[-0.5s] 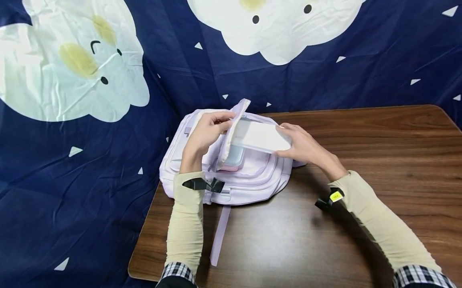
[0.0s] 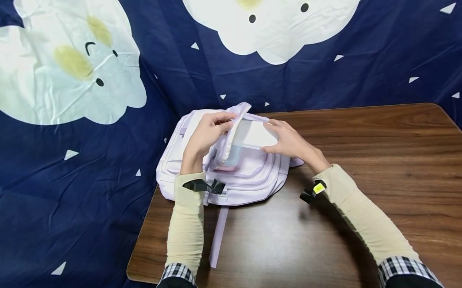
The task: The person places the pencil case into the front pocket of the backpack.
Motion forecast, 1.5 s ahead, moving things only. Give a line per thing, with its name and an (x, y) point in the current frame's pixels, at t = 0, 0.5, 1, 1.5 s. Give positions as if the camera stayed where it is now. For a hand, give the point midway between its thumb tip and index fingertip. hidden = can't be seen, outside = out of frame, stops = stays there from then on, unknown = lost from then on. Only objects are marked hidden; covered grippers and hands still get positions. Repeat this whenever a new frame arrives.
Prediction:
right hand: (257, 136) (245, 134) (269, 134) (258, 136)

